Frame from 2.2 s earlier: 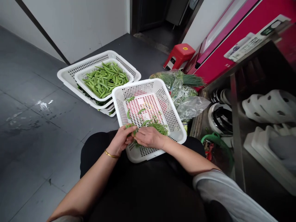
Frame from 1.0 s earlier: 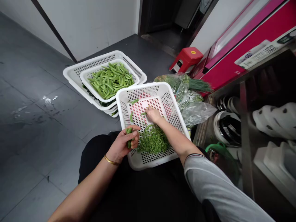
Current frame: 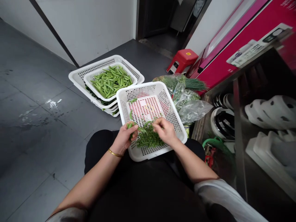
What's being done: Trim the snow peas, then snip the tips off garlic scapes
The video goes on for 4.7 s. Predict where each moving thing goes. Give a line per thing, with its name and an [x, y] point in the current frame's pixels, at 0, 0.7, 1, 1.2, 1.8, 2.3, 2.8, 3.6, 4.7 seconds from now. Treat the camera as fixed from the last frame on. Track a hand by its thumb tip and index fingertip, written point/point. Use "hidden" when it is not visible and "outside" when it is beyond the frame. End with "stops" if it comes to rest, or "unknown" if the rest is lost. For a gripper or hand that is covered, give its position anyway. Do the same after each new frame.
handful of snow peas: [131, 130] [133, 133] [129, 128] [133, 131] [116, 125] [128, 125] [136, 131] [129, 129] [127, 122]
single snow pea pod: [131, 115] [131, 115] [131, 115] [131, 115] [130, 115] [137, 127] [141, 136] hidden hidden
single snow pea pod: [133, 101] [133, 101] [133, 101] [133, 101] [133, 101] [133, 101] [133, 101] [133, 101] [138, 115]
left hand: [140, 127]/[134, 128] [142, 141]/[144, 134] [141, 132]/[139, 135] [140, 134]/[138, 130] [120, 118]/[121, 117] [137, 123]/[134, 125] [144, 130]/[142, 119] [136, 129]/[138, 124] [138, 122]/[135, 123]
right hand: [154, 125]/[156, 126] [147, 131]/[150, 135] [143, 130]/[145, 134] [140, 128]/[142, 132] [134, 120]/[134, 119] [141, 127]/[142, 127] [149, 130]/[150, 131] [147, 126]/[148, 132] [141, 121]/[143, 123]

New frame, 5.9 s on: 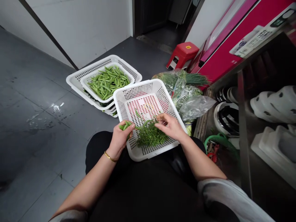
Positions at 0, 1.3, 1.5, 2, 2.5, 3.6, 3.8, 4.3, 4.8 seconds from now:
handful of snow peas: [125, 127] [116, 132] [117, 132] [129, 133] [132, 140] [116, 130] [116, 132] [137, 138] [136, 135]
single snow pea pod: [138, 114] [137, 114] [137, 113] [141, 132] [139, 143] hidden hidden hidden hidden
left hand: [136, 125]/[134, 126] [120, 125]/[119, 130] [126, 127]/[123, 129] [138, 130]/[134, 131] [141, 138]/[139, 137] [116, 123]/[117, 124] [122, 126]/[124, 124] [146, 136]/[143, 136] [140, 125]/[137, 129]
right hand: [154, 125]/[154, 122] [140, 118]/[142, 115] [141, 117]/[141, 117] [144, 136]/[146, 135] [155, 130]/[157, 132] [153, 124]/[152, 123] [150, 120]/[149, 120] [146, 135]/[145, 133] [150, 126]/[150, 129]

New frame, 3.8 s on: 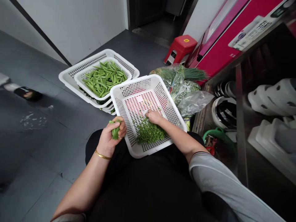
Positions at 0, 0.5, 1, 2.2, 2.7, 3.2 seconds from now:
handful of snow peas: [115, 129] [136, 135] [136, 132] [123, 129] [97, 100] hidden
left hand: [121, 124]/[123, 122] [146, 133]/[143, 133] [139, 122]/[137, 126] [131, 122]/[129, 122] [102, 93]/[102, 95] [96, 73]/[95, 77]
right hand: [149, 117]/[148, 116] [145, 132]/[145, 130] [149, 123]/[150, 126] [150, 123]/[150, 128] [157, 128]/[153, 124] [167, 116]/[169, 108]

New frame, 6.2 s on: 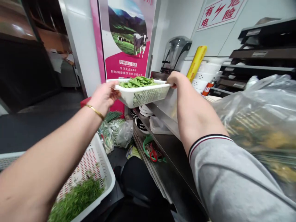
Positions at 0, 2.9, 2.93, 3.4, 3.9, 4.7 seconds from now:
large white perforated basket: [76, 182] [119, 117] [120, 117] [103, 121] [71, 136] [61, 137]
pile of green pea trimmings: [76, 200] [104, 129] [104, 130] [94, 131] [81, 137] [65, 144]
clear plastic bag of scraps: hidden [80, 149] [80, 149] [79, 151] [77, 155] [77, 155]

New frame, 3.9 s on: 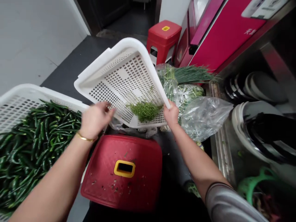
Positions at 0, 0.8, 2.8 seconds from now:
large white perforated basket: [127, 86] [112, 89] [167, 199]
pile of green pea trimmings: [146, 110] [127, 125] hidden
right hand: [165, 105]/[164, 99] [157, 109]/[156, 94] outside

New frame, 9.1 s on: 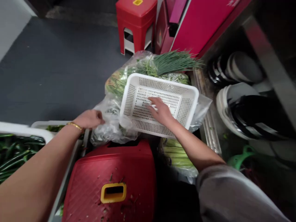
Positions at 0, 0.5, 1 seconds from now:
clear plastic bag of scraps: [112, 122] [114, 122] [143, 130]
small empty white basket: [159, 106] [161, 104] [202, 81]
bundle of garlic scapes: [178, 154] [178, 154] [186, 154]
left hand: [106, 123]/[103, 123] [120, 113]/[113, 106] [150, 199]/[158, 176]
right hand: [150, 108]/[149, 100] [179, 128]/[177, 129] [187, 142]/[189, 135]

